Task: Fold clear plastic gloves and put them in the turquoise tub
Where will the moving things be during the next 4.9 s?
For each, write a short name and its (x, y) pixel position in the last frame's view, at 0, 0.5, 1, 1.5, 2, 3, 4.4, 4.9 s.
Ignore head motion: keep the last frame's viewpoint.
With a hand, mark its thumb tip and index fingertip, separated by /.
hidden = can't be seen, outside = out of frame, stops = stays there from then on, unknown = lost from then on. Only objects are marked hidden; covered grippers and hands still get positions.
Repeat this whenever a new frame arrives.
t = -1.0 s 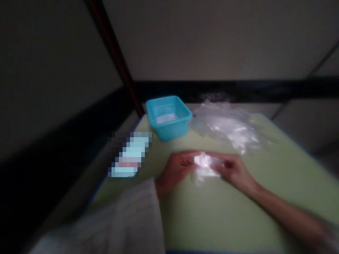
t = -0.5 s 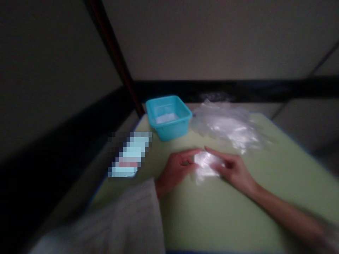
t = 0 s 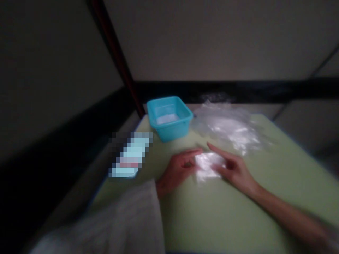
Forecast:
folded clear plastic glove: (208, 166) (207, 169) (204, 167) (209, 166) (217, 163) (194, 136) stops
turquoise plastic tub: (169, 119) (169, 119) (169, 119) (170, 118) (172, 113) (200, 139) stops
left hand: (202, 169)/(204, 152) (202, 171)/(209, 158) (191, 157)/(187, 145) (153, 122)/(151, 128) (167, 131)/(165, 130) (206, 169)/(204, 167) stops
right hand: (211, 166)/(207, 146) (210, 167)/(204, 157) (208, 167)/(204, 163) (210, 165)/(208, 165) (220, 163)/(218, 163) (195, 130)/(195, 121) (205, 134)/(199, 132) (195, 134)/(187, 127)

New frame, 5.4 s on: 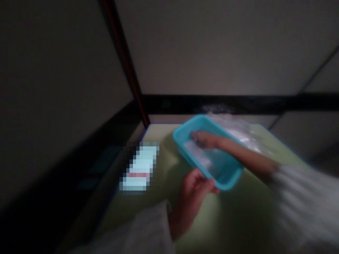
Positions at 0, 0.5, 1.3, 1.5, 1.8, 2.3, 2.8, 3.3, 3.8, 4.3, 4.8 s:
folded clear plastic glove: (199, 148) (199, 149) (201, 151) (200, 149) (200, 149) (186, 139) (173, 132) stops
turquoise plastic tub: (208, 152) (209, 152) (210, 152) (210, 152) (208, 150) (185, 136) (171, 130) stops
clear plastic glove: hidden hidden hidden hidden hidden hidden hidden (229, 136) (228, 137) (225, 148) (214, 185)
left hand: (216, 179)/(214, 177) (213, 177)/(212, 175) (213, 178)/(212, 175) (213, 177)/(212, 174) (209, 175)/(208, 173) (184, 151)/(178, 155) (174, 140)/(168, 144) (172, 139)/(170, 140) (193, 161)/(192, 161) (193, 163)/(192, 161) (209, 196)/(220, 184)
right hand: (198, 147)/(192, 144) (206, 146)/(193, 144) (205, 149)/(191, 150) (207, 143)/(194, 143) (213, 138)/(201, 139) (238, 135)/(228, 132) (239, 152)/(230, 150) (219, 152)/(214, 140) (223, 150)/(220, 139) (227, 156)/(220, 153) (220, 206)/(207, 195)

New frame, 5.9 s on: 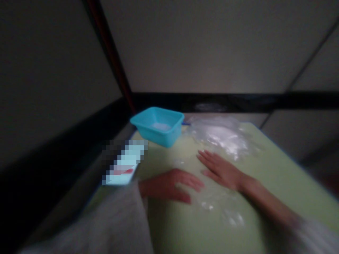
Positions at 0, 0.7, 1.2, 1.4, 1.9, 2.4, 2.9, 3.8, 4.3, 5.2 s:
left hand: (194, 206)/(204, 195) (180, 162)/(176, 166) (170, 160)/(174, 158) (185, 171)/(190, 159) (190, 179)/(190, 163) (184, 174)/(184, 159) (180, 169)/(178, 155) (182, 175)/(177, 156) (182, 175)/(176, 155) (188, 188)/(192, 165)
right hand: (203, 175)/(197, 158) (209, 177)/(201, 161) (212, 174)/(206, 158) (201, 179)/(194, 158) (198, 180)/(194, 160) (210, 168)/(207, 150) (209, 168)/(207, 149) (179, 188)/(180, 161) (210, 170)/(211, 153) (209, 173)/(213, 178)

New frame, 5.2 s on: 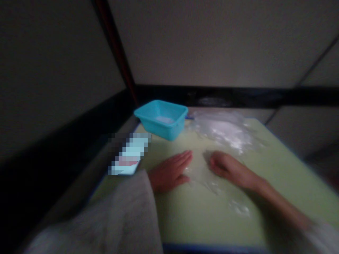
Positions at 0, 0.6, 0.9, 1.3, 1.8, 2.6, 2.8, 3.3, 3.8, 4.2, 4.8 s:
clear plastic glove: (209, 174) (211, 183) (211, 183) (211, 184) (210, 184) (210, 184) (210, 183) (208, 184) stops
left hand: (190, 180)/(194, 158) (189, 185)/(188, 174) (187, 185)/(186, 175) (189, 191)/(185, 184) (183, 185)/(182, 191) (186, 176)/(182, 171) (185, 183)/(185, 175) (185, 183)/(185, 174) (167, 184)/(171, 179) (196, 220)/(189, 191) (186, 211)/(181, 186)
right hand: (211, 166)/(215, 170) (205, 171)/(206, 172) (204, 166)/(193, 159) stops

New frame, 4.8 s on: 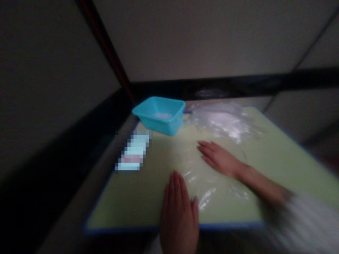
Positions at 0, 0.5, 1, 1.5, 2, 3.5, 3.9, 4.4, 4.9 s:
clear plastic glove: (207, 171) (208, 171) (208, 170) (208, 171) (194, 167) (197, 171) stops
left hand: (190, 198)/(184, 177) (192, 200)/(184, 177) (190, 199)/(184, 178) (190, 199)/(184, 180) (174, 191)/(171, 168) (194, 202)/(204, 190) (195, 209)/(203, 197) (212, 236)/(219, 228) (209, 236)/(220, 231)
right hand: (203, 158)/(197, 150) (197, 234)/(184, 182) (208, 200)/(196, 167) (227, 162)/(219, 144) (236, 185)/(221, 167) (222, 203)/(214, 198) (219, 236)/(212, 206) outside/(204, 205) (233, 221)/(220, 180)

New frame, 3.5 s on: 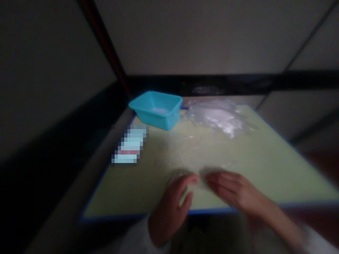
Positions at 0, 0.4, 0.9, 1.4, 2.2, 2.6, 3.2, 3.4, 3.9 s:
left hand: (189, 192)/(198, 180) (189, 198)/(197, 186) (205, 221)/(212, 214) (203, 221)/(212, 216) (204, 220)/(212, 213) (202, 220)/(208, 214) (205, 226)/(212, 221) (193, 170)/(197, 163) (191, 163)/(190, 147)
right hand: (215, 192)/(207, 188) (211, 221)/(206, 195) (217, 246)/(199, 194) (225, 208)/(213, 172) (233, 184)/(226, 161) (232, 183)/(226, 161) (234, 182)/(226, 161) (234, 177)/(227, 159) (200, 187)/(198, 157)

